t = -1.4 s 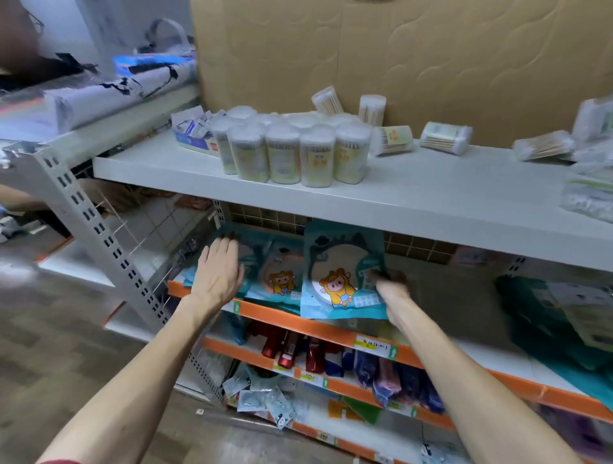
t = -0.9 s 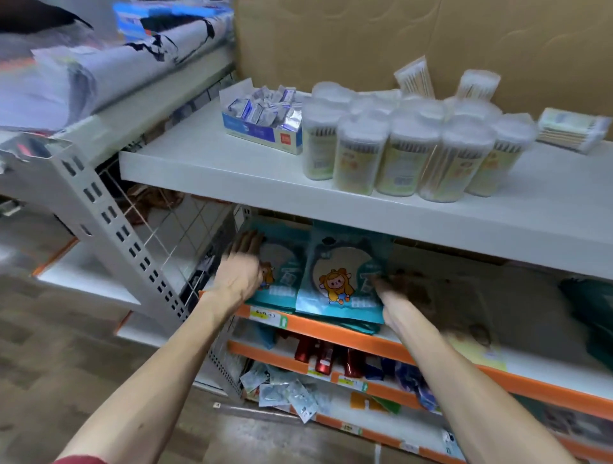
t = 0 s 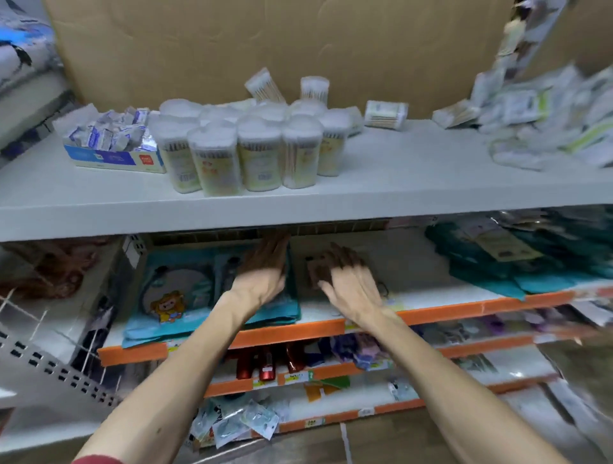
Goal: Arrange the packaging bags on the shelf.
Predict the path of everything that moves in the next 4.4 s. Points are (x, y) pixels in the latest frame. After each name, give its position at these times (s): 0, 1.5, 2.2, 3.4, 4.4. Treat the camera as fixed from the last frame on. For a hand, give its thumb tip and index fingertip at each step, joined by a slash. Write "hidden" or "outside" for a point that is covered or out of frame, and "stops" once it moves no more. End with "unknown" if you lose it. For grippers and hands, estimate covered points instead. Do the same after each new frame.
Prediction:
yellow packaged hand mirror: (500, 240) (500, 240) (504, 233) (464, 262) (475, 266)
teal cartoon bag: hidden (530, 274) (530, 274) (530, 274) (540, 256)
left hand: (282, 269)/(286, 235) (548, 262)/(538, 243) (530, 244)/(519, 238) (493, 254)/(445, 256) (477, 252)/(477, 257)
right hand: (322, 285)/(328, 256) (605, 281)/(610, 256) (573, 278)/(576, 258) (560, 281)/(554, 266) (572, 268)/(563, 274)

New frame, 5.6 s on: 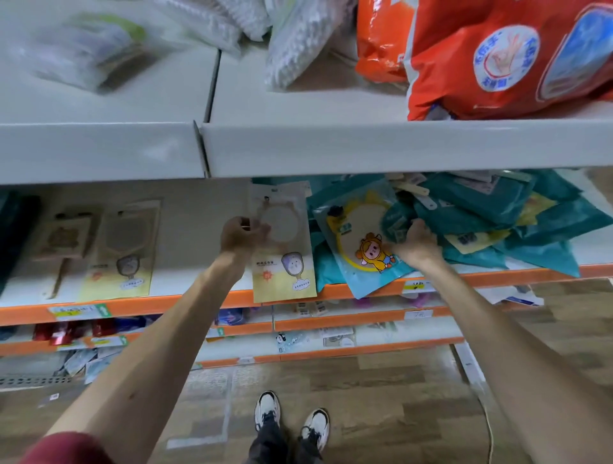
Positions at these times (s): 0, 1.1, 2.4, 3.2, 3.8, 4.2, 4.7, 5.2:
yellow packaged hand mirror: (282, 242) (131, 305) (82, 266) (121, 250) (116, 255) stops
teal cartoon bag: (364, 235) (278, 211) (231, 224) (224, 227) (144, 224) (79, 222) outside outside
left hand: (266, 228)/(266, 232) (107, 292)/(100, 299) (53, 248)/(43, 254) (90, 238)/(88, 241) outside outside outside outside
right hand: (371, 246)/(411, 233) (294, 222)/(299, 217) (232, 230)/(239, 225) (231, 213)/(229, 212) (137, 205)/(140, 210) (54, 207)/(65, 207) outside outside

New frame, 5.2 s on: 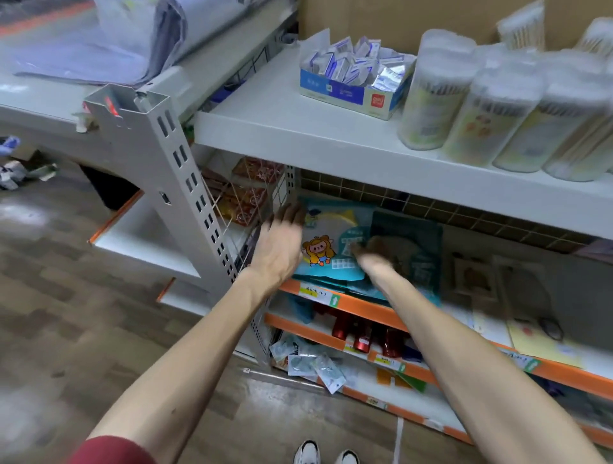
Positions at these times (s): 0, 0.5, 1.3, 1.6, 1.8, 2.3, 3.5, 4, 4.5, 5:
left hand: (290, 244)/(303, 204) (309, 244)/(321, 210) outside outside outside outside outside outside outside outside
right hand: (350, 241)/(354, 252) (365, 252)/(374, 249) outside outside outside outside outside outside outside outside

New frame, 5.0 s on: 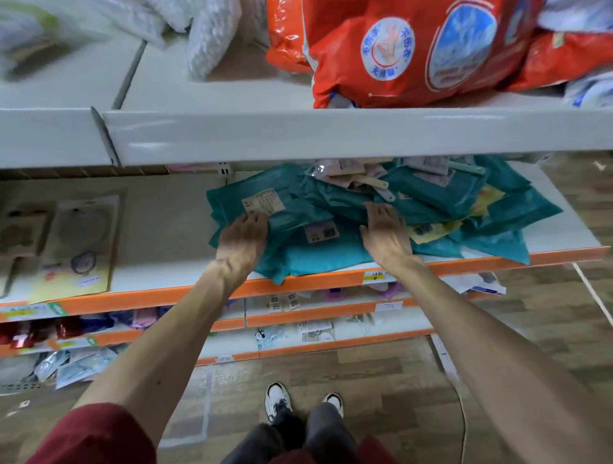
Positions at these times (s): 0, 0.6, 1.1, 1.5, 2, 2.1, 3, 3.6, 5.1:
teal cartoon bag: (268, 201) (254, 201) (269, 212) (267, 212) (266, 216) (266, 217) (262, 215) (127, 321) outside
small square hand mirror with handle: (340, 168) (340, 168) (334, 166) (338, 178) (344, 197) (340, 208) (358, 238) (240, 345) (7, 235)
left hand: (260, 233)/(259, 224) (228, 194)/(227, 196) (243, 231)/(232, 229) (243, 233)/(231, 232) (234, 219)/(228, 219) (238, 219)/(235, 222) (226, 238)/(217, 234) (33, 403)/(25, 412) outside
right hand: (364, 225)/(370, 202) (362, 208)/(366, 190) (344, 186)/(349, 157) (346, 191)/(345, 180) (361, 177)/(356, 186) (357, 200)/(350, 207) (365, 236)/(369, 244) (258, 343)/(255, 341) (2, 220)/(15, 228)

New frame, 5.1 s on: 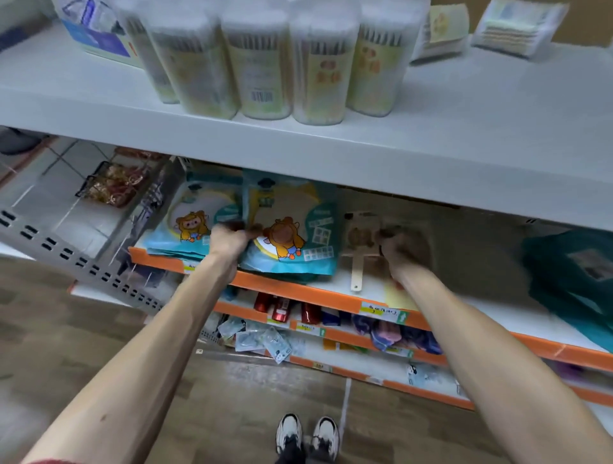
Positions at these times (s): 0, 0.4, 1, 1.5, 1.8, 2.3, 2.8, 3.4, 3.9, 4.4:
teal cartoon bag: (290, 225) (299, 230) (291, 230) (273, 217) (248, 211) (279, 221) (288, 222) stops
left hand: (266, 232)/(259, 227) (275, 232)/(268, 228) (264, 238)/(258, 241) (245, 222)/(236, 222) (215, 206)/(203, 204) (239, 217)/(233, 232) (241, 222)/(239, 227) (476, 311)/(498, 271) outside outside
right hand: (383, 230)/(380, 237) (381, 239)/(384, 241) (388, 240)/(384, 240) (392, 224)/(395, 228) (379, 225)/(381, 220) (364, 249)/(366, 270) (387, 268)/(393, 278) (533, 350)/(562, 315) outside outside

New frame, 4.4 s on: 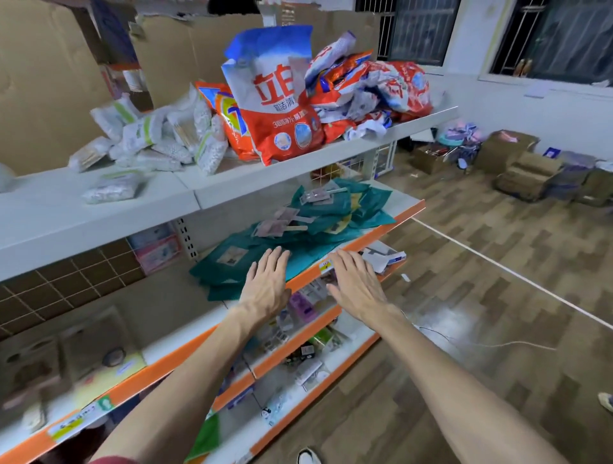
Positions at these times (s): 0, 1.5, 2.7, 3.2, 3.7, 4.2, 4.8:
small square hand mirror with handle: (272, 229) (272, 229) (289, 243) (289, 244) (287, 242) (290, 248) (243, 254)
teal cartoon bag: (231, 260) (231, 260) (231, 260) (234, 265) (247, 244) (257, 272) (177, 302)
left hand: (289, 288)/(285, 248) (259, 281)/(250, 259) (253, 262)/(245, 259) (249, 277)/(245, 267) (229, 219)/(230, 220) (250, 272)/(240, 275) (166, 310)/(165, 320)
right hand: (329, 284)/(332, 253) (303, 238)/(293, 225) (296, 244)/(308, 250) (298, 244)/(308, 248) (293, 237)/(300, 244) (299, 247)/(301, 248) (254, 253)/(254, 253)

